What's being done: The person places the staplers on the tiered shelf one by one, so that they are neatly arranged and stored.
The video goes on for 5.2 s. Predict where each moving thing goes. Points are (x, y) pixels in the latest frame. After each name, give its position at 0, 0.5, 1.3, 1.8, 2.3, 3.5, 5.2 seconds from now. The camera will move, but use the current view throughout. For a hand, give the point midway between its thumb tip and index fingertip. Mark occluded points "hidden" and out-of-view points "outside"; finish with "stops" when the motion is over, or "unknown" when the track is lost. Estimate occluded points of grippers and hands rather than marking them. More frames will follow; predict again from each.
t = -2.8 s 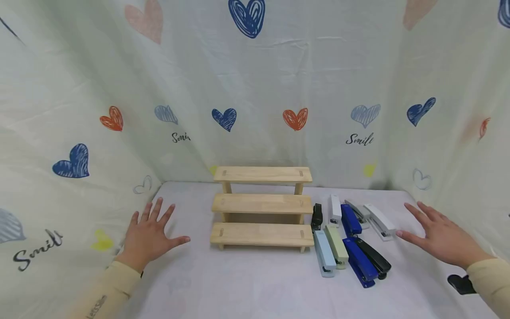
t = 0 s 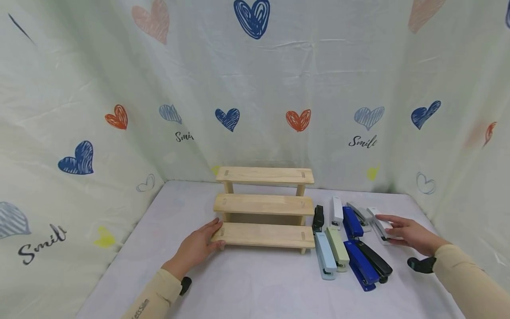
white stapler: (379, 223) (380, 223) (384, 203) (334, 174) (271, 170) (239, 171) (237, 171)
right hand: (382, 226) (384, 226) (387, 202) (336, 173) (268, 167) (232, 169) (344, 204)

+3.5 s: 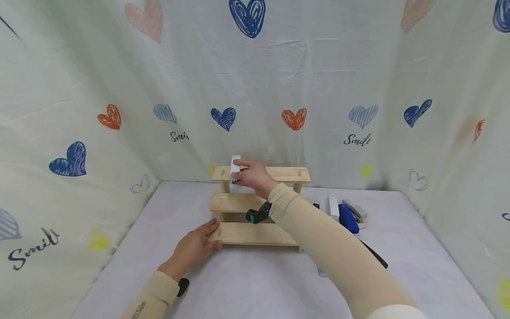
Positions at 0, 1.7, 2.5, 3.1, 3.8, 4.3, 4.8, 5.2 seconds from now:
right hand: (229, 169) (340, 202) (369, 249) (369, 258) (368, 259) (368, 259) (369, 260) (373, 261)

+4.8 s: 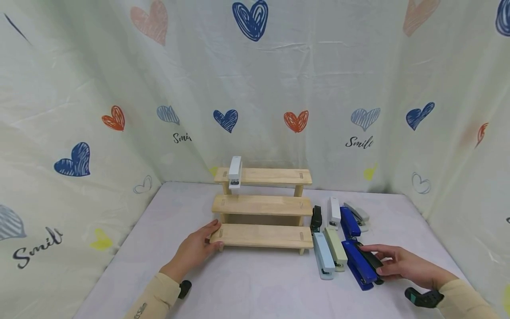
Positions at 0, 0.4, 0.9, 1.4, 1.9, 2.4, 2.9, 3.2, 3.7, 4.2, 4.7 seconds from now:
large black stapler: (371, 261) (373, 263) (383, 262) (372, 234) (344, 202) (319, 186) (279, 170) (264, 170) (259, 172) stops
right hand: (370, 263) (374, 264) (384, 261) (374, 233) (344, 200) (316, 183) (274, 164) (258, 163) (253, 167) stops

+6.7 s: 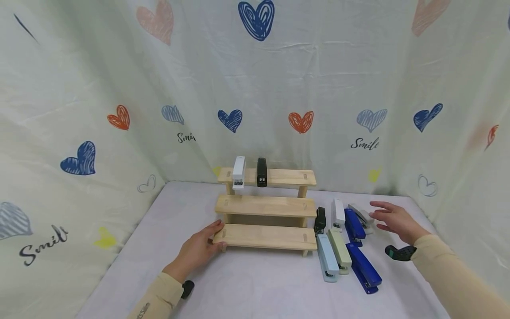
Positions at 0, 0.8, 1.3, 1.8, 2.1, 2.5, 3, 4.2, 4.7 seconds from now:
gray stapler: (362, 216) (360, 216) (360, 216) (358, 216) (358, 216) (358, 215) (359, 216) (371, 225) (373, 227)
right hand: (371, 210) (365, 214) (364, 217) (361, 217) (361, 217) (361, 218) (362, 217) (377, 221) (378, 224)

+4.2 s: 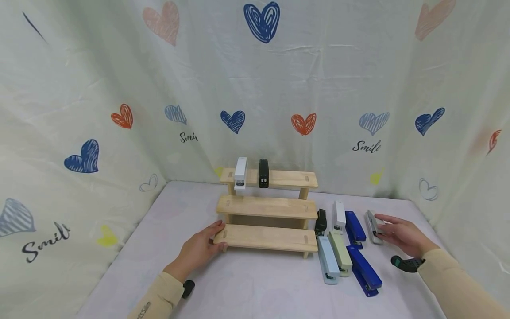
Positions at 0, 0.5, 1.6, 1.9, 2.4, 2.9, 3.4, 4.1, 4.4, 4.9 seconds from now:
gray stapler: (373, 227) (374, 229) (379, 229) (381, 227) (382, 220) (373, 203) (339, 179) (292, 173) stops
right hand: (378, 224) (379, 226) (384, 227) (386, 225) (388, 219) (376, 198) (340, 176) (292, 168) (290, 169) (288, 170)

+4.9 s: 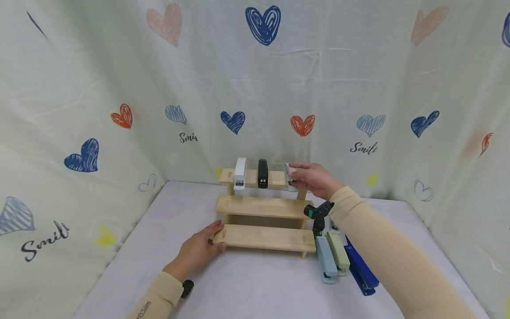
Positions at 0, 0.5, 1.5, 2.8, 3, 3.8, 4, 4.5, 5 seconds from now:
right hand: (287, 170) (286, 170) (333, 199) (358, 261) (359, 264) (360, 265) (361, 265) (363, 264) (366, 262)

